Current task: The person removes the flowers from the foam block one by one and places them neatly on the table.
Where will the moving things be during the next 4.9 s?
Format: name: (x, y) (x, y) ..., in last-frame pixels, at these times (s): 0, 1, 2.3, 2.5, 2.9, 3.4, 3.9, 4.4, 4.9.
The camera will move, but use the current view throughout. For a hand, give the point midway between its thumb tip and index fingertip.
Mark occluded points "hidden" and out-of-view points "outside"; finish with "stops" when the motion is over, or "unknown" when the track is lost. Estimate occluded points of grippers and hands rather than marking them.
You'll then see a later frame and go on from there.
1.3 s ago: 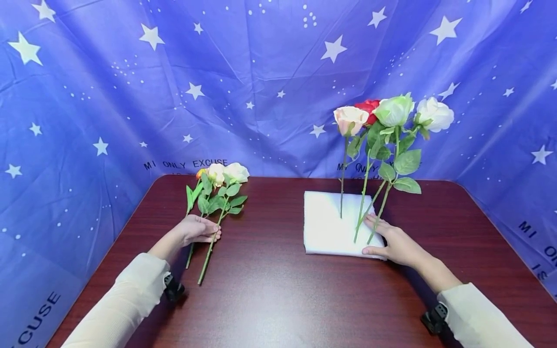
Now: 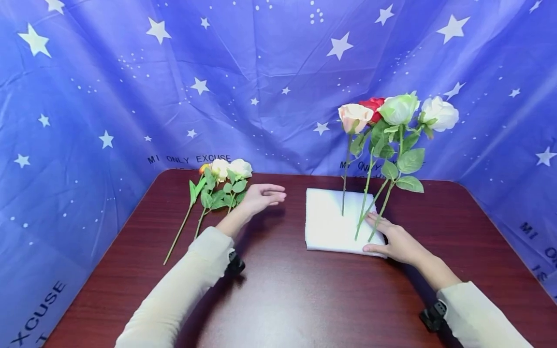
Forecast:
red rose: (372, 158) (372, 158) (389, 163) (380, 163) (369, 164) (360, 163) (346, 146) (315, 145) (291, 150)
left hand: (288, 193) (358, 205) (377, 213) (377, 211) (373, 208) (367, 205) (358, 191) (330, 189) (302, 190)

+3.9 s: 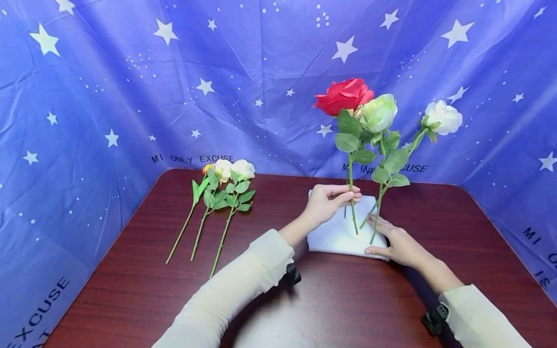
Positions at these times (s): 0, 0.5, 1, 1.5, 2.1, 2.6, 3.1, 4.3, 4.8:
red rose: (350, 148) (319, 146) (296, 151) (277, 156) (264, 167) (260, 179) (260, 194) (258, 204) (257, 201)
left hand: (361, 193) (333, 191) (305, 191) (284, 196) (267, 204) (260, 209) (256, 219) (249, 225) (247, 207)

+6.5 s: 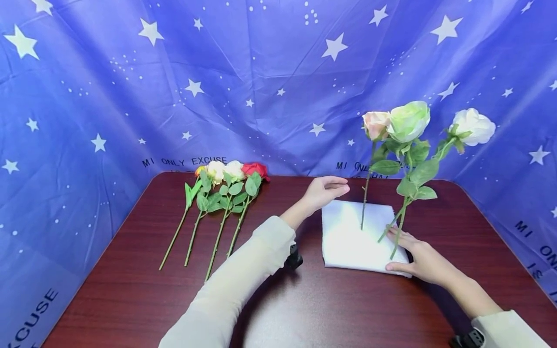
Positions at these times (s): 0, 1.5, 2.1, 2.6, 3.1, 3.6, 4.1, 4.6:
pale pink rose with brown stem: (370, 166) (360, 164) (356, 161) (353, 160) (335, 152) (313, 162) (288, 174) (275, 192)
white foam block: (363, 237) (360, 233) (358, 228) stops
left hand: (354, 185) (366, 183) (362, 180) (360, 178) (346, 165) (322, 174) (295, 187) (280, 204)
right hand: (391, 253) (385, 245) (384, 240) stops

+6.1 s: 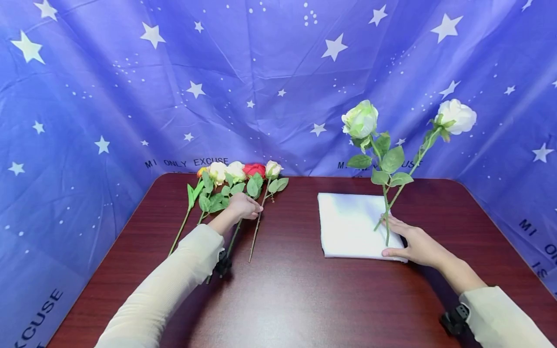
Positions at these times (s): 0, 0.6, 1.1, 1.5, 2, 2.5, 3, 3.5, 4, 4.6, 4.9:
light green rose: (382, 167) (382, 167) (382, 167) (382, 167) (382, 167) (384, 173) (367, 166) (339, 164) (313, 178) (293, 195) (295, 206)
left hand: (265, 210) (274, 201) (316, 193) (346, 193) (387, 201) (397, 203) (385, 191) (350, 186) (316, 197) (297, 213) (298, 223)

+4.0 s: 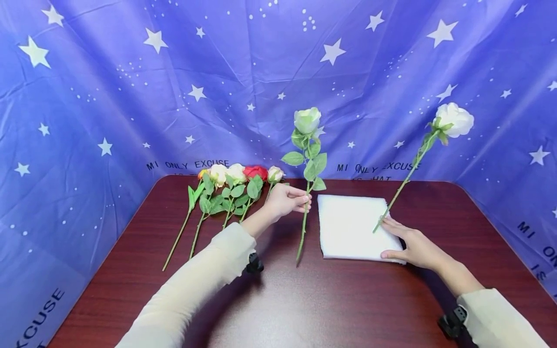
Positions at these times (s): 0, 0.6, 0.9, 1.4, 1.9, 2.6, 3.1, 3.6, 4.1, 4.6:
light green rose: (310, 178) (291, 195) (293, 206) (285, 213) (288, 214) (281, 207) stops
large white rose: (416, 163) (416, 163) (416, 163) (416, 163) (416, 163) (416, 163) (416, 163) (416, 163) (403, 157) (383, 155)
left hand: (315, 198) (296, 214) (297, 224) (289, 228) (288, 225) (322, 193) (375, 175) (403, 186) (397, 186) (386, 189)

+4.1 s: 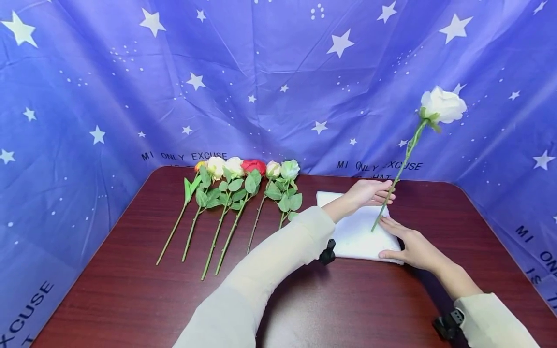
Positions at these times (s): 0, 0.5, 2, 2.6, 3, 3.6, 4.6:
large white rose: (407, 157) (388, 154) (376, 155) (374, 136) (343, 149) (311, 180) (298, 212)
left hand: (400, 186) (390, 189) (383, 184) (384, 165) (352, 171) (318, 192) (303, 222)
right hand: (383, 240) (382, 239) (383, 240) (384, 239) (384, 239) (389, 242) (394, 243)

